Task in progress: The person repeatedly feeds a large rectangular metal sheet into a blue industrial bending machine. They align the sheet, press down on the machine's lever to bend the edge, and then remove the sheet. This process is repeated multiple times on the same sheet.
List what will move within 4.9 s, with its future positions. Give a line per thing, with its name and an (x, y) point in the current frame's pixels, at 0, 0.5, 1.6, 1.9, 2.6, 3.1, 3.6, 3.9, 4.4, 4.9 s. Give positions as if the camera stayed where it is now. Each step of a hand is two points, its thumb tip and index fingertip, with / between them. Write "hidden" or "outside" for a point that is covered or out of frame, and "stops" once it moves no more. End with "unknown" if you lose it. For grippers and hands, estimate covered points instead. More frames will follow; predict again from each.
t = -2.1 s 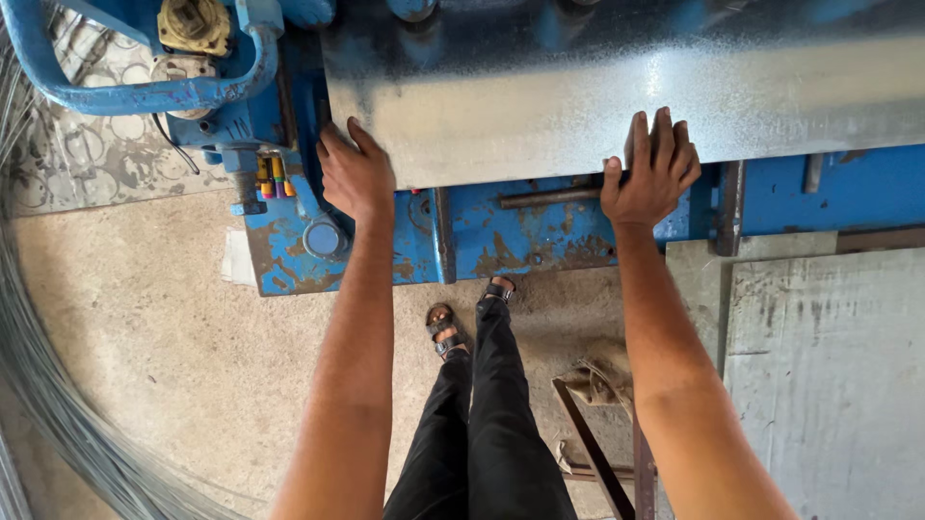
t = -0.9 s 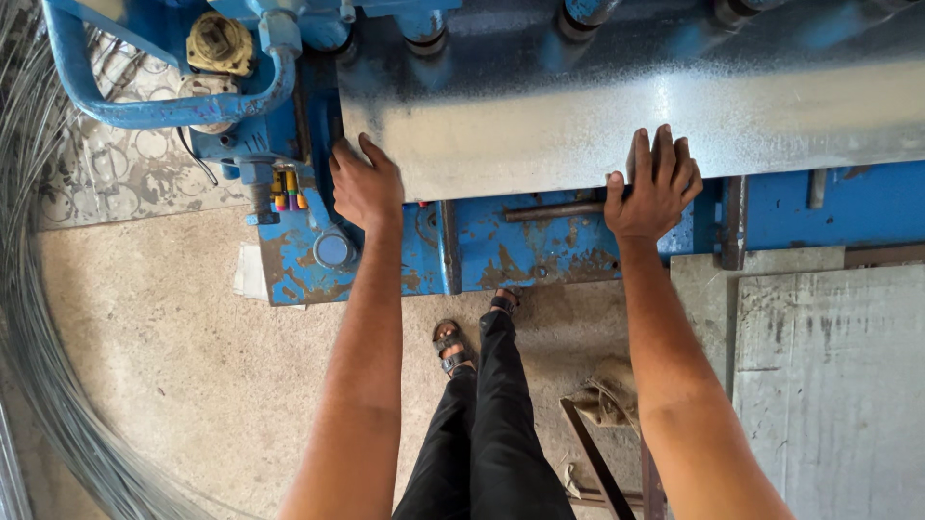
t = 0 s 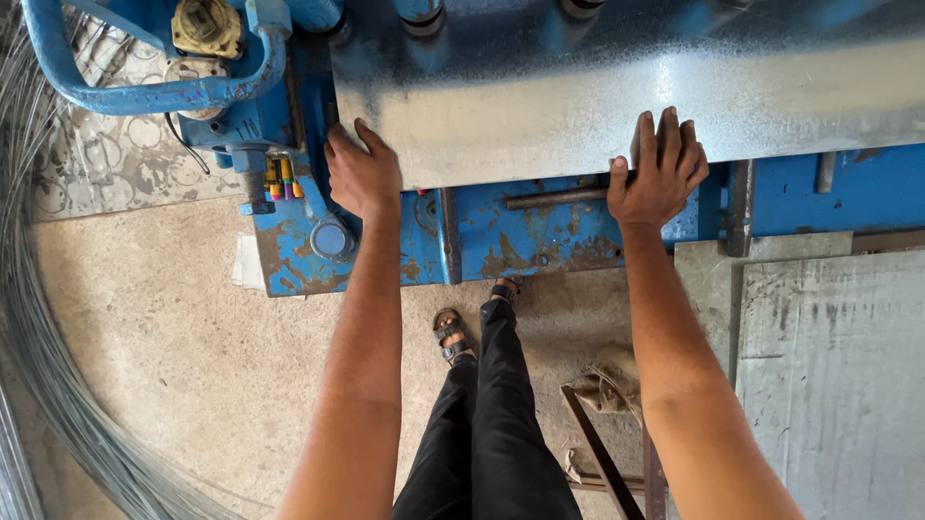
left hand: (358, 119)/(337, 127) (358, 120)/(337, 127) (374, 138)/(326, 112) (461, 183)/(469, 149) (459, 163)/(465, 136) (456, 161)/(464, 135) (457, 159)/(464, 132) stops
right hand: (621, 155)/(646, 114) (621, 155)/(645, 115) (535, 176)/(567, 128) (534, 175)/(566, 128) (533, 164)/(570, 129) stops

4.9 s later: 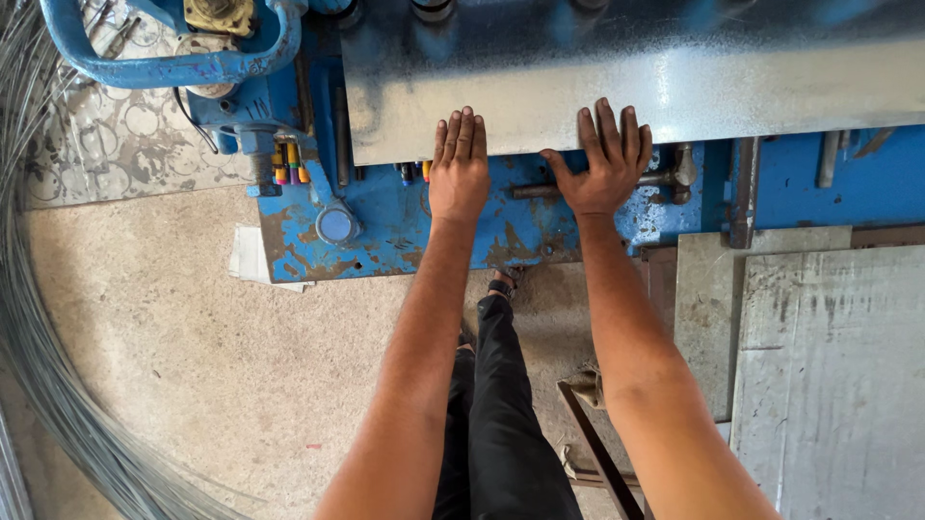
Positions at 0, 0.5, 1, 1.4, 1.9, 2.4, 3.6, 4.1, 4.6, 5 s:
long galvanized metal sheet: (639, 75) (635, 77) (632, 78) (633, 73) (786, 66) outside outside outside hidden hidden
left hand: (471, 144)/(474, 117) (471, 145)/(474, 116) (473, 145)/(475, 117) (476, 144)/(476, 114) (490, 153)/(488, 122) (504, 248)/(508, 207) (746, 356)/(725, 351) (599, 441)/(586, 427) (597, 478)/(593, 457) (596, 481)/(595, 458)

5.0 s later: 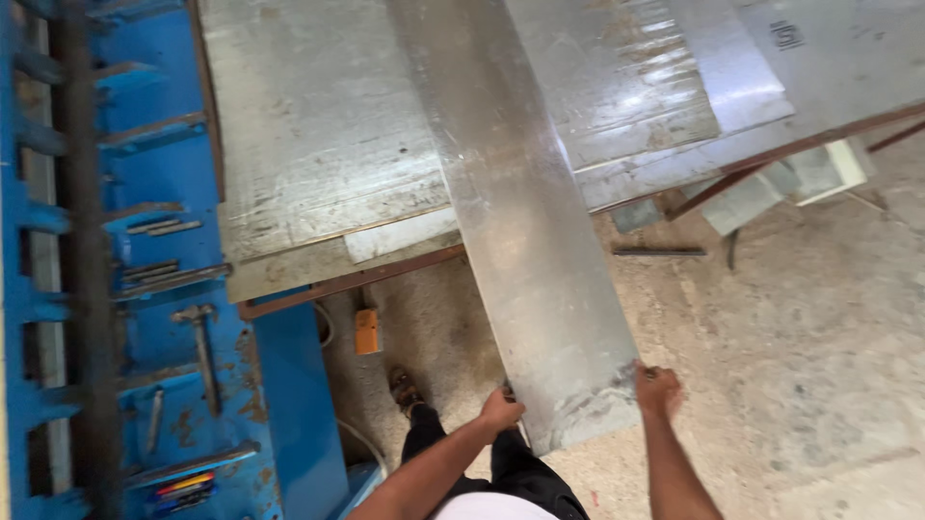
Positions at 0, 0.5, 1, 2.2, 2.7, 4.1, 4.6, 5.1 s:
long galvanized metal sheet with scuffed end: (506, 188) (486, 188) (504, 206) (481, 272) (341, 308) (254, 268) (269, 246) (261, 215)
left hand: (525, 405)/(519, 393) (526, 413)/(514, 404) (545, 434)/(535, 413) (517, 488)/(506, 468) (309, 493)/(310, 495) outside (329, 485)/(310, 458) (334, 474)/(312, 450)
right hand: (632, 355)/(642, 363) (583, 343)/(616, 319) (577, 377)/(612, 358) (595, 413)/(625, 405) (433, 504)/(443, 504) (364, 349)/(351, 323) (360, 373)/(330, 350) (358, 367)/(331, 349)

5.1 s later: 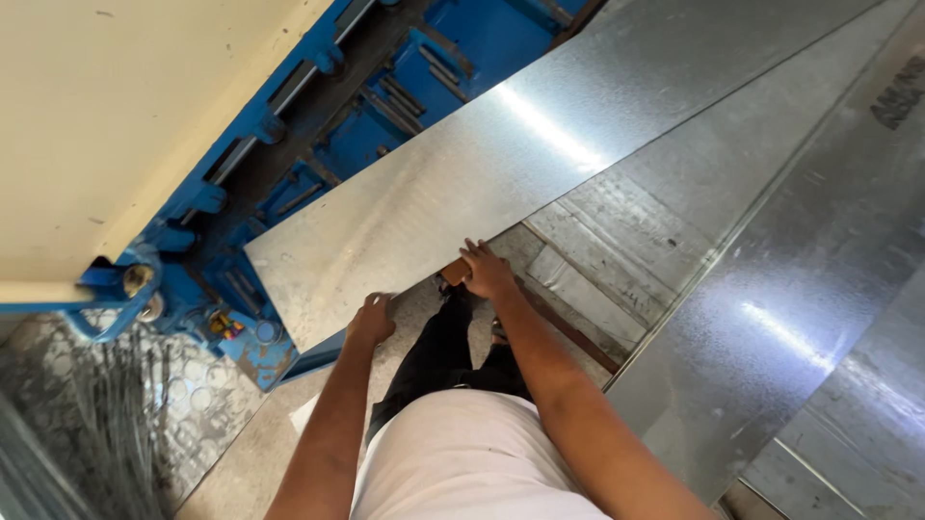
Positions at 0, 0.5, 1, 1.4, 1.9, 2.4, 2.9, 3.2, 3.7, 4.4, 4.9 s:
long galvanized metal sheet with scuffed end: (542, 133) (546, 147) (542, 126) (540, 132) (514, 141) (543, 119) (538, 120) (519, 133) (458, 153) (348, 180) (344, 180)
left hand: (389, 326)/(389, 295) (390, 329)/(391, 295) (403, 342)/(405, 303) (399, 348)/(403, 305) (391, 346)/(393, 306) (395, 346)/(402, 301) (396, 343)/(411, 300) (404, 331)/(413, 298) (380, 337)/(388, 297) (284, 327)/(247, 347) (276, 304)/(251, 323)
right hand: (466, 280)/(462, 248) (466, 284)/(465, 251) (478, 282)/(479, 242) (474, 288)/(476, 244) (469, 285)/(468, 243) (480, 282)/(480, 237) (485, 279)/(484, 238) (488, 282)/(489, 238) (476, 278)/(466, 239) (398, 238)/(388, 214) (391, 207)/(383, 186)

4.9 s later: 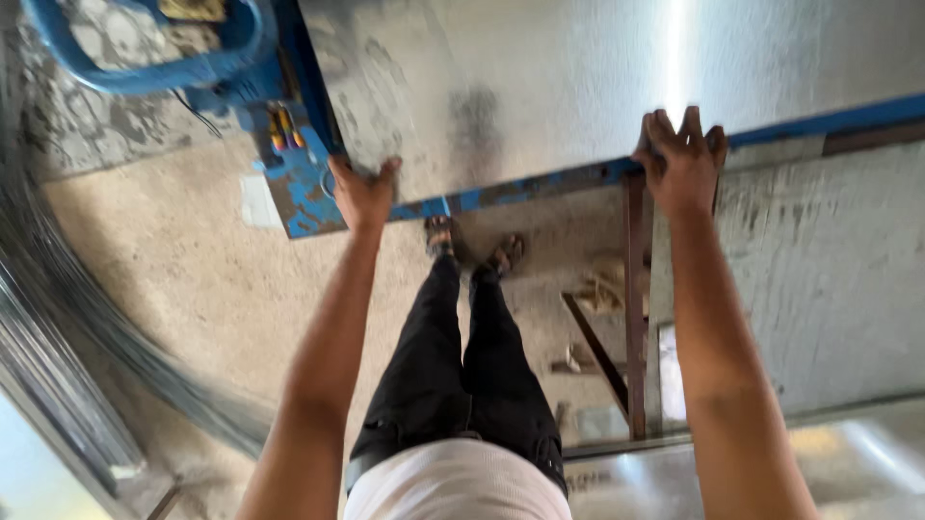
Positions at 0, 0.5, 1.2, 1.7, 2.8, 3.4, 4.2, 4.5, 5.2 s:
long galvanized metal sheet with scuffed end: (622, 75) (595, 53) (565, 66) (564, 61) (578, 37) (590, 32) (581, 38) stops
left hand: (400, 162)/(347, 158) (391, 79)/(335, 78) (376, 67)/(326, 76) (369, 54)/(324, 65) (369, 43)/(314, 65) stops
right hand: (633, 152)/(649, 118) (632, 81)/(648, 46) (622, 92)/(654, 49) (599, 105)/(641, 64) (596, 91)/(632, 50) (595, 90)/(634, 47) stops

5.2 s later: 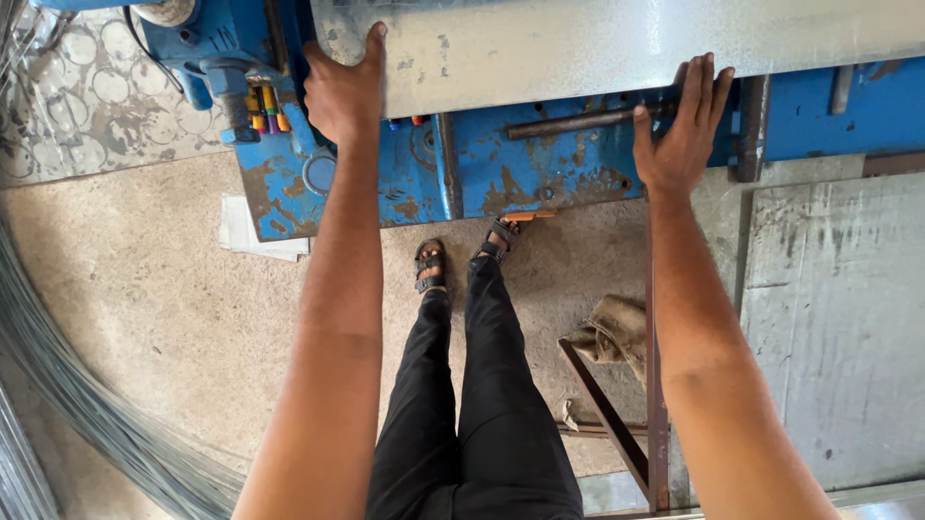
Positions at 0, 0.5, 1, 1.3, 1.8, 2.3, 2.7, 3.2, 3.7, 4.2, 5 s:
long galvanized metal sheet with scuffed end: (629, 43) outside outside outside outside outside outside outside outside (602, 58) (589, 43)
left hand: (387, 32)/(320, 53) (381, 20)/(318, 18) (368, 10)/outside (367, 8)/outside (365, 2)/outside (370, 5)/outside outside (475, 59)/outside (486, 78)/(489, 41) (494, 78)/(504, 50) (487, 71)/(493, 50)
right hand: (635, 105)/(693, 61) (576, 102)/(659, 40) (553, 84)/(627, 20) (553, 80)/(638, 21) (555, 78)/(637, 20) (553, 75)/(636, 18) (555, 67)/(639, 11) (559, 67)/(637, 11) (559, 70)/(636, 13) (567, 87)/(645, 41) (557, 79)/(632, 24)

